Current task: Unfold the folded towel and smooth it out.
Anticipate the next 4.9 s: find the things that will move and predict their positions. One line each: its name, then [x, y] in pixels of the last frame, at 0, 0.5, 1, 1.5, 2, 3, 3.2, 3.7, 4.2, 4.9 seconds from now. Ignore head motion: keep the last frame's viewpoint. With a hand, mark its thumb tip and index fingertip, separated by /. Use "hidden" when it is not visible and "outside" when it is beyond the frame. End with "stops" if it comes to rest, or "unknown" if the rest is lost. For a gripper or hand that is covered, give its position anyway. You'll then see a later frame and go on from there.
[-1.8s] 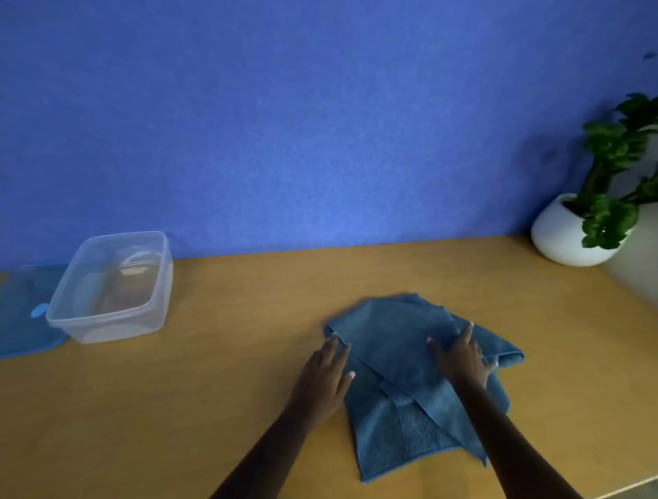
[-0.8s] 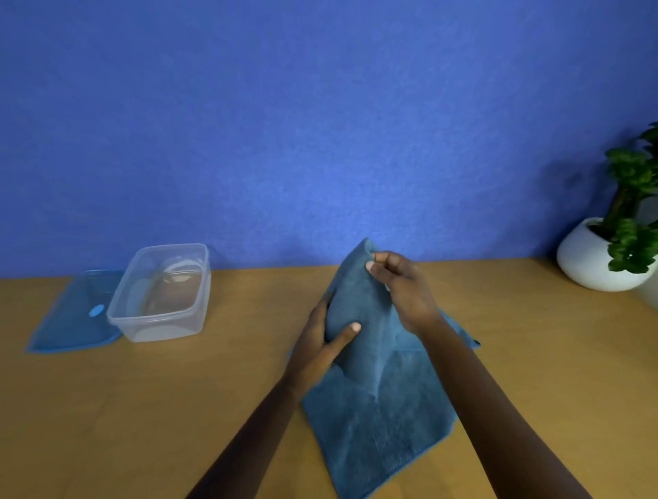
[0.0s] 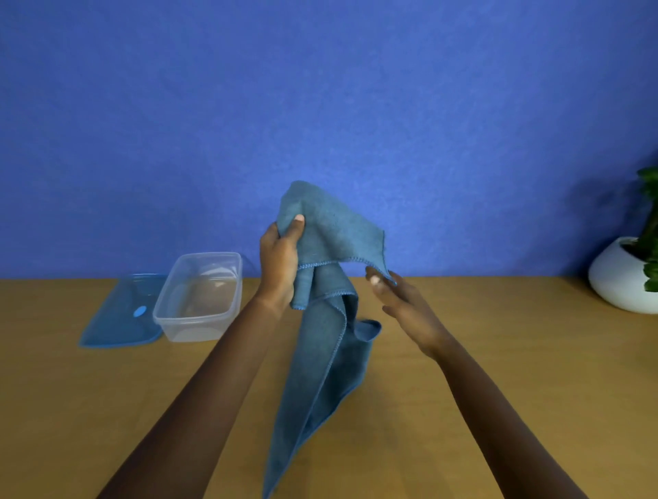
blue towel: [327, 309] [326, 340] [334, 335] [315, 296] [278, 314] [276, 302] [291, 296] [402, 301] [419, 296] [323, 314]
left hand: [303, 215]/[310, 219] [323, 223]/[338, 234] [321, 246]/[324, 237] [272, 196]/[264, 215] [308, 172]/[300, 191] [273, 167]/[262, 184] [258, 183]/[249, 190] [268, 258]/[265, 255] [218, 280]/[219, 279] [283, 189]/[293, 184]
right hand: [366, 278]/[358, 272] [345, 250]/[357, 279] [349, 223]/[346, 249] [407, 241]/[409, 262] [327, 245]/[339, 239] [392, 249]/[396, 264] [426, 214]/[428, 223] [501, 88]/[499, 105] [649, 44]/[620, 68] [385, 147]/[379, 157]

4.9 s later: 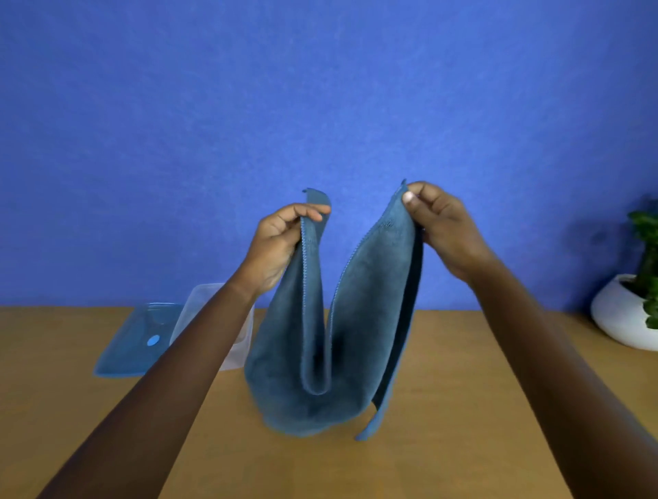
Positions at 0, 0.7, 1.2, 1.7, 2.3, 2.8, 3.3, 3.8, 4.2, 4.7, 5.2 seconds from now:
blue towel: [344, 345] [326, 361] [329, 358] [369, 299] [407, 316] [335, 287] [344, 304] [341, 314] [344, 249] [358, 361] [348, 404]
left hand: [307, 228]/[319, 225] [325, 253]/[341, 259] [324, 257]/[346, 254] [341, 282]/[346, 252] [347, 331]/[348, 334] [269, 210]/[268, 209] [269, 192]/[272, 190] [262, 204]/[258, 202] [259, 186]/[260, 182] [255, 349]/[263, 346] [268, 375]/[272, 374]
right hand: [400, 195]/[397, 205] [356, 222]/[354, 232] [362, 218]/[357, 233] [402, 179]/[398, 194] [435, 168]/[439, 186] [466, 222]/[459, 233] [463, 227]/[456, 238] [449, 220]/[450, 231] [449, 196]/[447, 201] [451, 332]/[447, 330] [434, 377]/[425, 383]

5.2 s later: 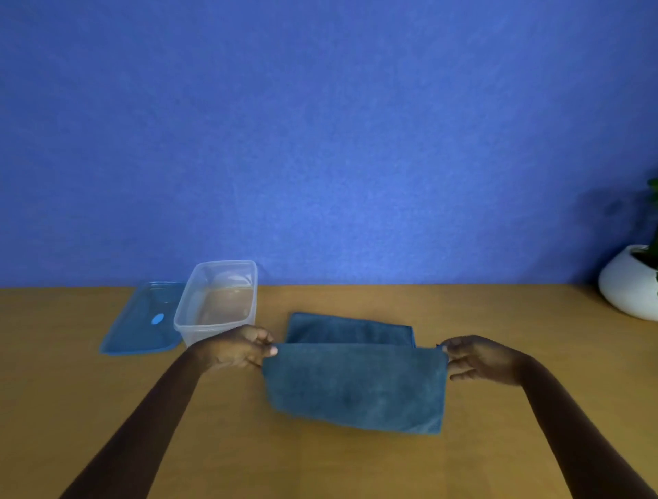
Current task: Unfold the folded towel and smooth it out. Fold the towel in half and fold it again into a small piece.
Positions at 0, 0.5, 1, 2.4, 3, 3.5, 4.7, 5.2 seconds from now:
blue towel: [355, 379] [364, 262] [358, 277] [354, 393] [352, 370] [351, 373] stops
left hand: [275, 352]/[278, 351] [286, 178]/[290, 176] [271, 144]/[262, 143] [270, 364]/[273, 358] [281, 310]/[278, 312] [285, 313]/[282, 315] [298, 324]/[283, 313] [324, 351]/[317, 367]
right hand: [441, 351]/[432, 357] [492, 218]/[492, 219] [506, 170]/[510, 185] [444, 357]/[438, 361] [428, 322]/[424, 326] [418, 325]/[418, 327] [402, 340]/[417, 326] [330, 375]/[340, 351]

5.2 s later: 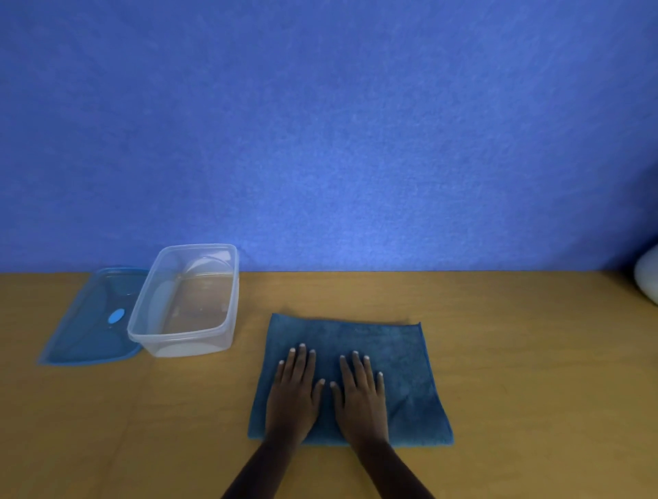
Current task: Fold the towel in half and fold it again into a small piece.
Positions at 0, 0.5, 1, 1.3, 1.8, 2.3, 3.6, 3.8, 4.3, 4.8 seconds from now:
blue towel: [350, 381] [350, 381] [350, 381] [350, 391] [361, 391] [330, 396] [312, 393] stops
left hand: [320, 365]/[311, 377] [313, 371]/[300, 375] [312, 383]/[297, 391] [312, 387]/[299, 398] [298, 389]/[290, 405] [284, 394]/[281, 366] [264, 381]/[276, 381] [267, 362]/[276, 378] [268, 367]/[264, 368] [322, 390]/[305, 360]
right hand: [327, 388]/[339, 358] [378, 383]/[391, 350] [410, 381]/[434, 368] [408, 389]/[417, 387] [416, 376]/[424, 370] [333, 360]/[341, 330] [263, 383]/[275, 349] [262, 388]/[272, 356] [303, 392]/[314, 363] [314, 388]/[323, 350]

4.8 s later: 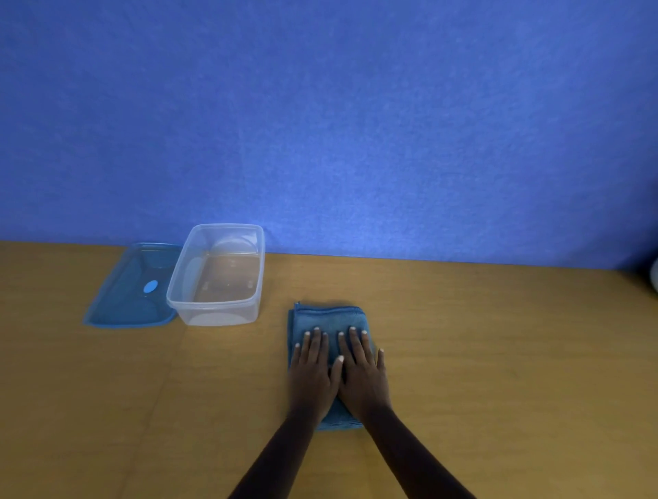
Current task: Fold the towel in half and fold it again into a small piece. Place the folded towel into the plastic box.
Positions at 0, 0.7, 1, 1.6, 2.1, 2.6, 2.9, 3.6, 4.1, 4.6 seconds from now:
blue towel: [332, 367] [332, 367] [332, 367] [380, 358] [467, 355] [471, 361] stops
left hand: [343, 363]/[327, 335] [316, 352]/[301, 323] [310, 352]/[285, 333] [352, 334]/[341, 337] [443, 342]/[433, 340] [476, 371]/[459, 332] [459, 382]/[446, 343] [326, 340]/[319, 314] [207, 283]/[184, 261] [183, 303]/[188, 300]
right hand: [335, 362]/[344, 328] [334, 362]/[349, 327] [353, 356]/[375, 333] [405, 345]/[412, 335] [495, 345]/[499, 336] [467, 358]/[477, 336] [459, 363]/[472, 338] [378, 328]/[388, 299] [269, 291]/[290, 272] [265, 291]/[255, 298]

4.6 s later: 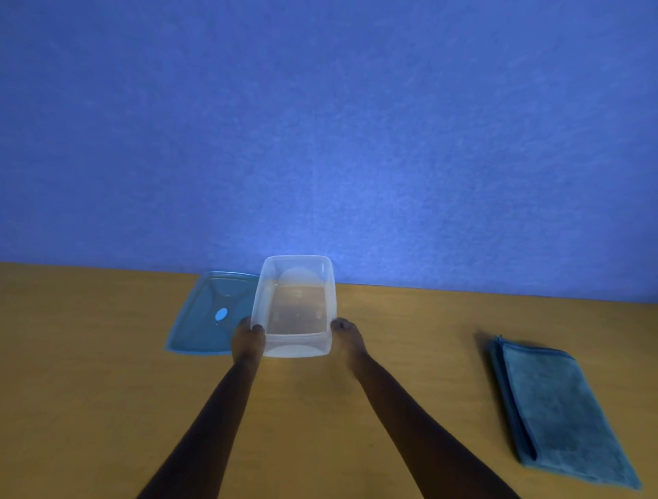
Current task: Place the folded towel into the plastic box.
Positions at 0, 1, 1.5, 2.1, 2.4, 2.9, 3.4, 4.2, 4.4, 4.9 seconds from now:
blue towel: [558, 409] [558, 409] [558, 409] [558, 409] [557, 411] [567, 418] [520, 336] [428, 341] [429, 345] [423, 349]
clear plastic box: [295, 306] [429, 352] stops
left hand: [256, 333]/[259, 330] [383, 378]/[382, 363] [398, 366]/[368, 348] [566, 467]/[550, 419] [540, 412]/[514, 378] [541, 395]/[528, 398] [485, 313]/[472, 318] [398, 325]/[382, 315] [401, 358]/[391, 328] [416, 354]/[406, 327]
right hand: [334, 324]/[322, 330] [475, 384]/[473, 392] [479, 382]/[462, 388] [590, 395]/[571, 407] [607, 416]/[596, 412] [598, 409]/[600, 433] [555, 333]/[566, 356] [463, 331]/[469, 327] [456, 336]/[467, 322] [430, 392]/[444, 374]

